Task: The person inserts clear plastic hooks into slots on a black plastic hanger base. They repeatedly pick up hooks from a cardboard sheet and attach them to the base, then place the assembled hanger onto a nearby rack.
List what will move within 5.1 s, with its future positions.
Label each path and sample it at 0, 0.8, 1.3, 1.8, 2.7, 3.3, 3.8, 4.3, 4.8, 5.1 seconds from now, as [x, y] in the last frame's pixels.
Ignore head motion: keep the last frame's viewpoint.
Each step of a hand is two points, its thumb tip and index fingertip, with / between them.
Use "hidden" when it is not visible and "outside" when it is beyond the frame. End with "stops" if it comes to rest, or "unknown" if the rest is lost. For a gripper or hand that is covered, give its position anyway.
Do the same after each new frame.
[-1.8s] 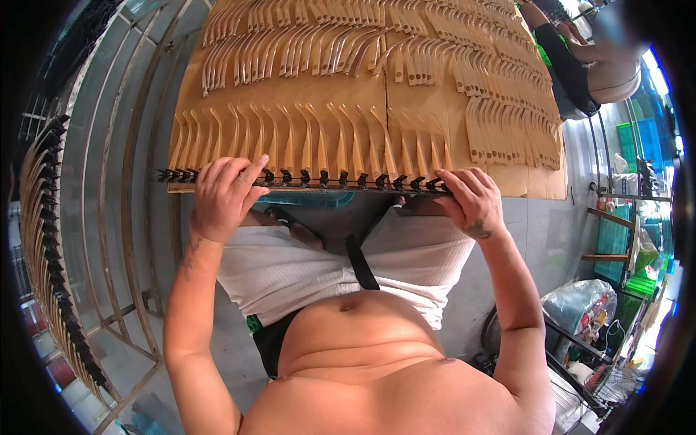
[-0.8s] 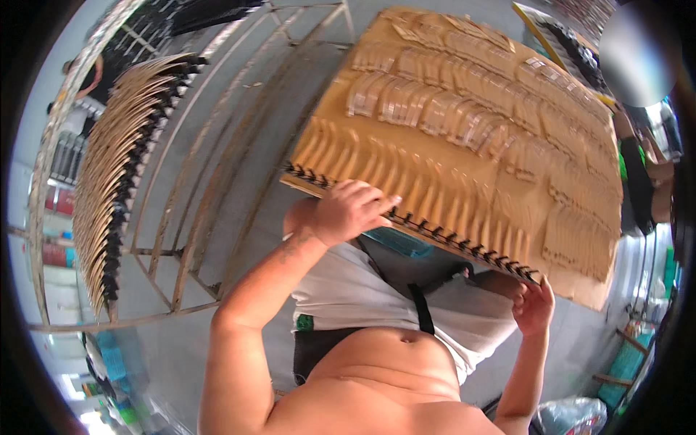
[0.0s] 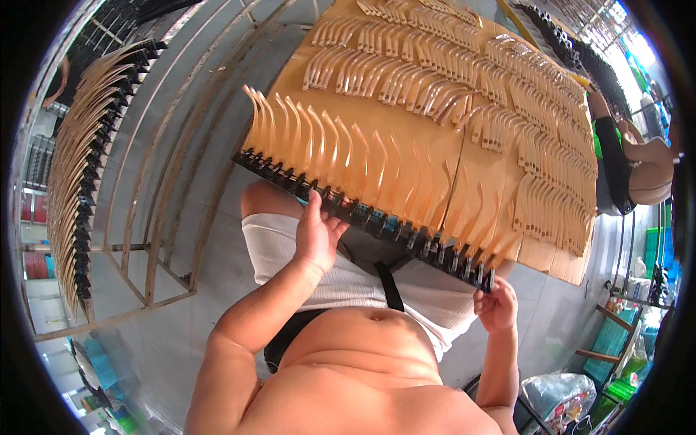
black clip bar filled with amber hooks: [368, 215] [235, 54] [155, 18] [144, 32] [146, 41] [145, 41] [144, 41] [135, 41] stops
left hand: [312, 193]/[334, 198] [194, 38]/[225, 33] [250, 183]/[250, 177] [260, 185]/[256, 180] [263, 180]/[259, 177] [262, 180]/[258, 177] [259, 180]/[257, 178] [257, 182]/[256, 180] [258, 181]/[257, 179] [252, 183]/[251, 181]
right hand: [496, 284]/[483, 277] [376, 157]/[358, 152] [214, 24]/[208, 26] [188, 36]/[187, 43] [185, 43]/[183, 37] [185, 43]/[183, 40] [177, 47]/[175, 43] [198, 9]/[198, 16] outside/[206, 2] outside

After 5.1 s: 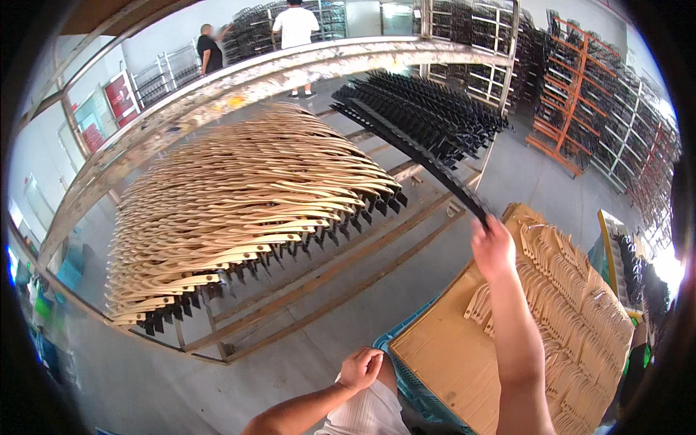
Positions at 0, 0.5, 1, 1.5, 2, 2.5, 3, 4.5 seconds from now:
black plastic clip bar: [415, 152] [512, 341] outside outside outside outside outside outside
left hand: [379, 357]/[379, 354] [464, 377]/[472, 361] [447, 383]/[452, 385] [462, 378]/[461, 381] [465, 378]/[460, 365] [470, 379]/[469, 381] [473, 380]/[474, 384] [444, 381]/[442, 384]
right hand: [492, 217]/[485, 216] outside outside outside outside outside outside outside

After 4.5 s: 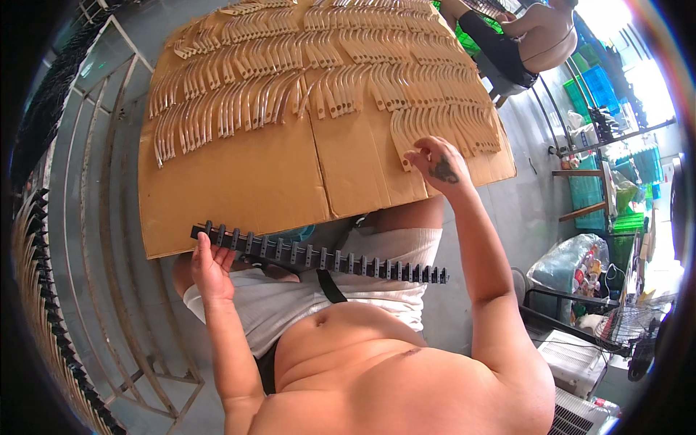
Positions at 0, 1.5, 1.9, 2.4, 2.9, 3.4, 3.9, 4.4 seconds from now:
black plastic clip bar: [323, 259] [324, 227] [320, 224] [320, 224] [320, 224] [310, 213] [294, 227] [287, 231]
bunch of clear amber plastic hooks: [411, 136] [410, 133] [396, 138] [316, 238] [279, 276] [273, 156] [230, 174] [215, 190]
left hand: [199, 234]/[213, 232] [196, 219]/[207, 216] [197, 248]/[181, 237] [245, 239]/[295, 183] [277, 286]/[305, 259] [213, 206]/[206, 206] [208, 236]/[213, 241] [212, 242]/[230, 247]
right hand: [411, 158]/[421, 150] [398, 148]/[426, 138] [392, 155]/[407, 147] [347, 243]/[307, 254] [303, 318]/[275, 289] [264, 175]/[263, 162] [220, 198]/[221, 190] [206, 212]/[213, 207]

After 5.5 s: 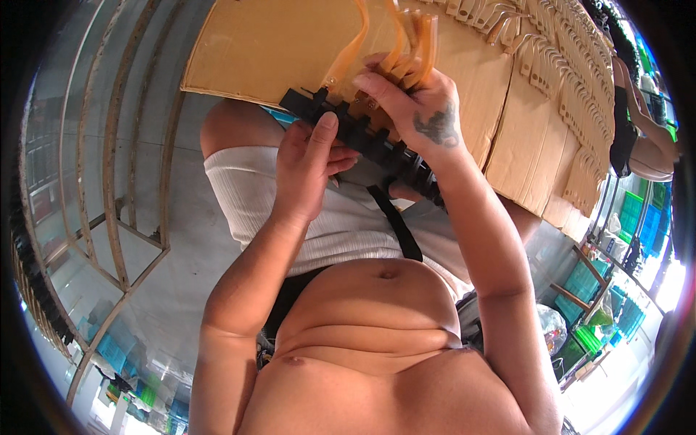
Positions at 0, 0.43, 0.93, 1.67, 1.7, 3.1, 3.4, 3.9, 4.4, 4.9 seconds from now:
bunch of clear amber plastic hooks: [405, 60] [392, 68] [402, 72] [419, 75] [419, 75] [445, 125] [459, 124] [440, 121] [461, 125] [443, 116]
left hand: [327, 114]/[333, 126] [325, 116]/[338, 132] [326, 116]/[338, 132] [352, 133]/[356, 146] [351, 133]/[356, 146] [373, 147]/[379, 159] [390, 159]/[390, 170] [370, 146]/[372, 156] [391, 164]/[390, 178] [385, 162]/[390, 175]
right hand: [364, 80]/[371, 70] [355, 86]/[355, 73] [365, 94]/[365, 79] [383, 95]/[385, 84] [382, 96]/[384, 84] [416, 129]/[414, 115] [429, 132]/[425, 112] [406, 124]/[407, 111] [425, 128]/[429, 115] [415, 132]/[417, 119]

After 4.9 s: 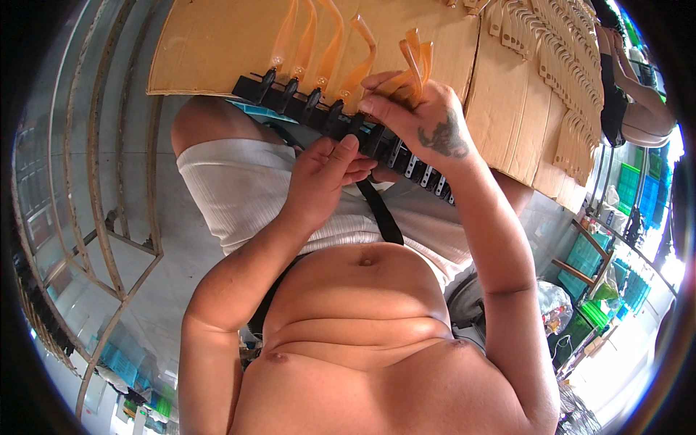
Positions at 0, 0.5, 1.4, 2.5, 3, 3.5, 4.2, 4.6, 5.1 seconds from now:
black plastic clip bar: [363, 135] [364, 136] [359, 134] [360, 134] [358, 141] [369, 144] [341, 126] [334, 126] [344, 116]
bunch of clear amber plastic hooks: [402, 83] [400, 88] [343, 70] [344, 71] [342, 71] [276, 57] [214, 41] outside [231, 14]
bunch of clear amber plastic hooks: [565, 142] [565, 142] [565, 142] [565, 142] [565, 142] [565, 142] [563, 138] [554, 126] [541, 102]
left hand: [348, 139]/[357, 152] [350, 138]/[358, 152] [369, 144]/[380, 157] [389, 157]/[395, 169] [409, 184]/[410, 193] [366, 140]/[377, 159] [314, 110]/[325, 125] [318, 106]/[327, 124] [325, 100]/[328, 118]
right hand: [374, 103]/[376, 90] [375, 103]/[382, 93] [394, 116]/[397, 98] [413, 126]/[412, 118] [420, 143]/[421, 123] [538, 151]/[536, 145] [554, 140]/[569, 145] [548, 145]/[554, 144] [548, 109]/[536, 93]

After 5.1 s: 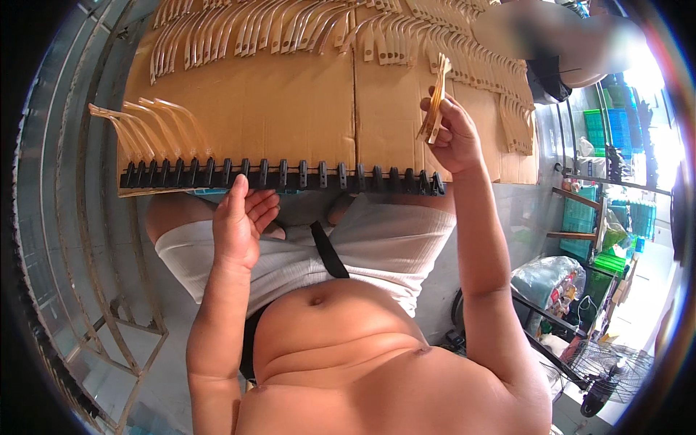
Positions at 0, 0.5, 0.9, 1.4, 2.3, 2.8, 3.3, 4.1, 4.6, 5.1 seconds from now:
black plastic clip bar: [277, 179] [270, 176] [270, 176] [270, 176] [253, 173] stops
bunch of clear amber plastic hooks: [436, 100] [323, 211] [287, 274] [300, 100] [247, 109] [245, 106] [271, 108] [270, 116] [291, 104] [283, 112]
left hand: [241, 177]/[252, 189] [258, 239]/[283, 217] [273, 287]/[299, 279] [226, 192]/[245, 198] [226, 174]/[250, 189] [230, 178]/[249, 189] [249, 175]/[266, 190] [250, 177]/[266, 191] [268, 177]/[287, 187] [269, 180]/[283, 193]
right hand: [444, 103]/[430, 94] [349, 240]/[317, 223] [351, 310]/[287, 296] [279, 119]/[280, 111] [236, 139]/[239, 130] [231, 141]/[238, 133] [249, 142]/[248, 136] [258, 144]/[253, 136] [277, 143]/[275, 138] [266, 146]/[270, 144]

